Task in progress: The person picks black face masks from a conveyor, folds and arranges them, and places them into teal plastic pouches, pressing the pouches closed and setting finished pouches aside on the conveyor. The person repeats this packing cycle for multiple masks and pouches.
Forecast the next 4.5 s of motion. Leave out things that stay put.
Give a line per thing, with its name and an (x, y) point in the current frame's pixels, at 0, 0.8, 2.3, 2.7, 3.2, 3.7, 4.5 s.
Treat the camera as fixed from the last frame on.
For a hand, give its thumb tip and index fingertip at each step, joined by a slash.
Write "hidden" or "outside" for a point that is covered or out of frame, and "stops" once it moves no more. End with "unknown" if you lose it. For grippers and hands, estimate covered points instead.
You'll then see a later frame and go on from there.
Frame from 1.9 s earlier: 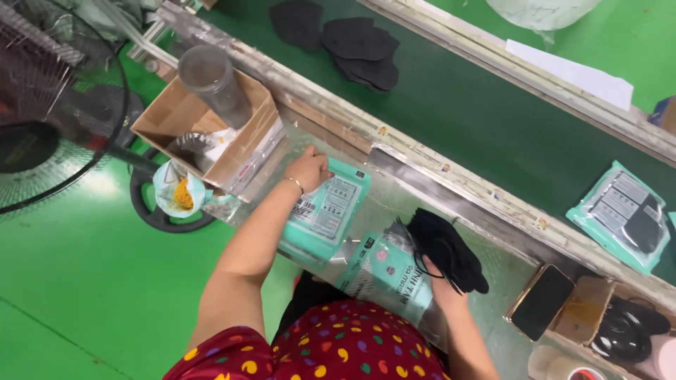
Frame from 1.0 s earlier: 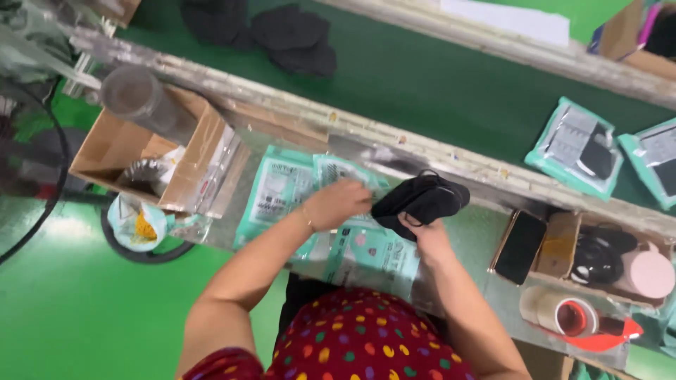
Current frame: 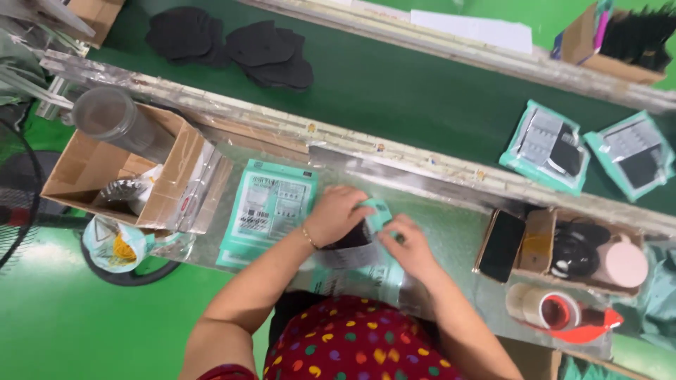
stack of black face masks: (351, 232) (357, 232) (512, 90) stops
teal plastic pouch: (354, 232) (365, 236) (512, 79) stops
stack of black face masks: (269, 55) (269, 55) (389, 210) (388, 214) (387, 210) (349, 217) (519, 135)
teal plastic pouch: (269, 209) (269, 209) (286, 197) (302, 184) (354, 219) (358, 221) (505, 141)
left hand: (367, 202)/(363, 199) (365, 204)/(360, 199) (294, 168)/(285, 159) (329, 194)/(334, 189) (362, 201)/(359, 188) (362, 194)/(357, 196) (203, 162)/(155, 151)
right hand: (383, 232)/(384, 226) (387, 226)/(392, 227) (387, 226)/(385, 212) (378, 232)/(380, 215) (384, 226)/(384, 220) (371, 239)/(371, 235) (525, 190)/(507, 196)

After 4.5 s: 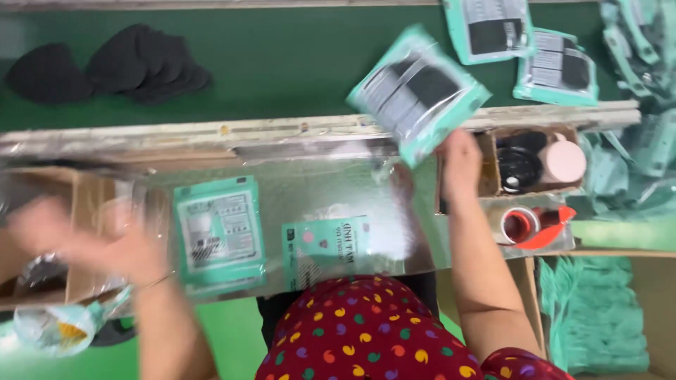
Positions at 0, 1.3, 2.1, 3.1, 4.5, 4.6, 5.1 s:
stack of black face masks: (428, 84) (408, 106) stops
teal plastic pouch: (417, 95) (392, 99) stops
translucent gray shaker bottle: (16, 195) outside (321, 201) (333, 204) stops
black shaker lid with white flip cap: (518, 169) (531, 175) (307, 196) (330, 202) (317, 209) stops
left hand: (119, 216)/(55, 225) outside (338, 221)/(300, 173) (347, 227)/(319, 175) (350, 223)/(328, 177) (352, 222)/(325, 173) (351, 223)/(323, 171)
right hand: (455, 133)/(443, 144) (535, 156)/(512, 151) (331, 225)/(313, 205) (352, 204)/(368, 180) (313, 212)/(304, 189) (311, 210)/(295, 177) (327, 223)/(319, 156)

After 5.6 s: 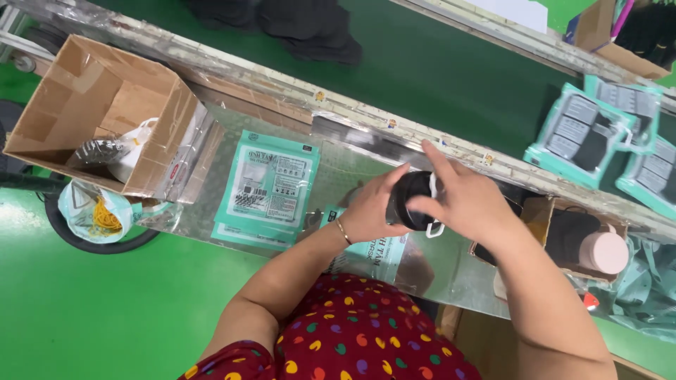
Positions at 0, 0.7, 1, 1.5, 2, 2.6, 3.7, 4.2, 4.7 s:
translucent gray shaker bottle: (401, 206) (398, 206) (399, 206) (403, 206) (399, 211) (398, 209) (337, 172) (316, 164) (319, 161)
black shaker lid with white flip cap: (417, 201) (416, 201) (416, 200) (419, 202) (416, 210) (410, 205) (327, 139) (288, 132) (291, 124)
left hand: (412, 228)/(403, 162) (411, 229)/(405, 161) (409, 230)/(407, 164) (411, 230)/(410, 165) (402, 239)/(417, 175) (408, 233)/(407, 174) (358, 202)/(357, 142) (330, 191)/(313, 147) (327, 186)/(305, 137)
right hand: (414, 205)/(434, 144) (422, 243)/(414, 170) (431, 237)/(418, 182) (431, 235)/(427, 178) (424, 249)/(414, 195) (395, 218)/(423, 185) (404, 221)/(417, 198) (395, 219)/(405, 200) (397, 219)/(404, 202)

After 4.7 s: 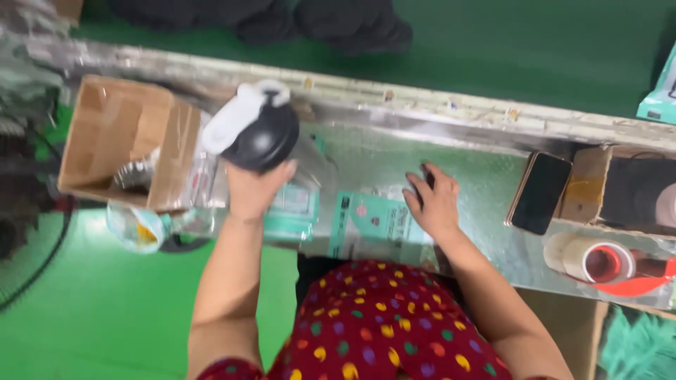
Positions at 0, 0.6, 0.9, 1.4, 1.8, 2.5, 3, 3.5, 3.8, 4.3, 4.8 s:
translucent gray shaker bottle: (290, 156) (268, 149) (280, 170) (248, 161) (256, 167) (237, 182) (207, 169) (214, 161) (210, 168) (88, 137) (128, 123)
black shaker lid with white flip cap: (254, 128) (202, 111) (263, 146) (207, 138) (243, 146) (209, 171) (172, 154) (188, 142) (171, 153) (17, 112) (88, 98)
stack of black face masks: (352, 24) (352, 24) (352, 24) (352, 24) (352, 24) (434, 26) (461, 19) (397, 139) (397, 147) stops
left hand: (301, 179)/(275, 136) (256, 156)/(228, 117) (297, 179)/(238, 126) (269, 172)/(229, 135) (265, 171)/(201, 129) (251, 191)/(207, 147) (242, 181)/(198, 142) (251, 178)/(191, 135) (224, 168)/(171, 135) (80, 116)/outside (133, 105)/(77, 107)
right hand: (406, 195)/(410, 177) (402, 197)/(405, 181) (404, 197)/(407, 180) (404, 195)/(406, 178) (416, 188)/(418, 173) (432, 35)/outside (453, 41)/outside (400, 173)/(430, 124) (400, 171)/(433, 130) stops

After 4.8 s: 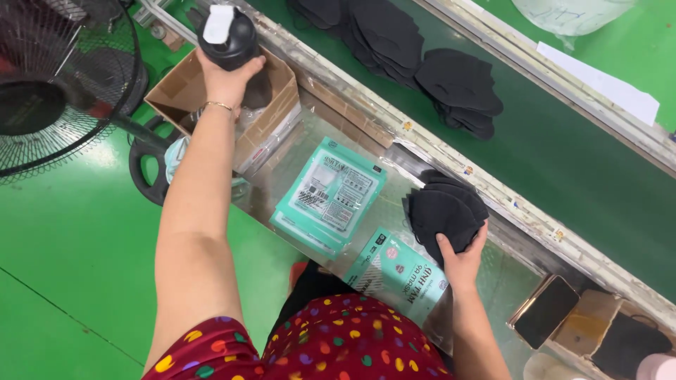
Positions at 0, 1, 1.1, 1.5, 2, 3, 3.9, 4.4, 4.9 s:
black shaker lid with white flip cap: (226, 35) (241, 49) stops
stack of black face masks: (446, 214) (442, 245) (446, 242) (430, 257) (437, 249) (430, 247) (454, 283) (655, 287) outside
teal plastic pouch: (333, 193) (333, 193) (333, 193) (333, 193) (339, 200) (378, 252) (462, 283) (640, 269) outside
stack of black face masks: (461, 90) (461, 90) (461, 90) (461, 90) (461, 90) (461, 90) (461, 90) (537, 138) (514, 280)
left hand: (260, 62)/(212, 36) (411, 261)/(429, 209) (406, 250)/(425, 214) (400, 238)/(422, 223) (349, 171)/(344, 166) (402, 221)/(396, 224) (444, 261)/(445, 254) (510, 183)/(526, 149) (467, 266)/(497, 241)
right hand: (439, 237)/(482, 216) (417, 268)/(450, 238) (418, 273)/(456, 242) (422, 258)/(438, 238) (436, 265)/(437, 245) (423, 265)/(423, 255) (437, 267)/(440, 267) (554, 298)/(539, 285) (480, 283)/(501, 267)

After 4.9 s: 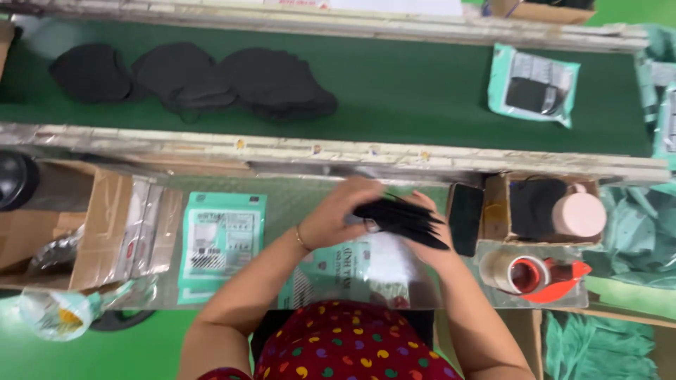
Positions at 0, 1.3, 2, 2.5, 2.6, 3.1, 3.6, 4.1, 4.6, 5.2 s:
stack of black face masks: (401, 221) (355, 198) (320, 257) (307, 270) (306, 268) (439, 142) (415, 117) stops
teal plastic pouch: (223, 241) (279, 191) (308, 256) (312, 265) (311, 266) (423, 135) (411, 107) stops
stack of black face masks: (277, 82) (277, 82) (277, 82) (277, 82) (277, 82) (263, 82) (356, 211) (353, 229) (359, 220) (363, 215)
teal plastic pouch: hidden (199, 228) (199, 228) (199, 228) (199, 228) (199, 228) (199, 228) (199, 228) (202, 225) (263, 236)
left hand: (372, 225)/(378, 190) (300, 230)/(307, 224) (337, 222)/(336, 221) (338, 232)/(333, 228) (337, 231)/(332, 229) (299, 119)/(287, 86) (343, 234)/(337, 194) (327, 231)/(333, 203) (245, 192)/(236, 188) (320, 241)/(328, 222)
right hand: (400, 226)/(402, 205) (352, 222)/(350, 220) (343, 259)/(341, 256) (349, 236)/(349, 224) (346, 234)/(347, 230) (422, 200)/(411, 187) (368, 223)/(377, 195) (358, 229)/(354, 204) (371, 237)/(367, 222) (342, 236)/(343, 221)

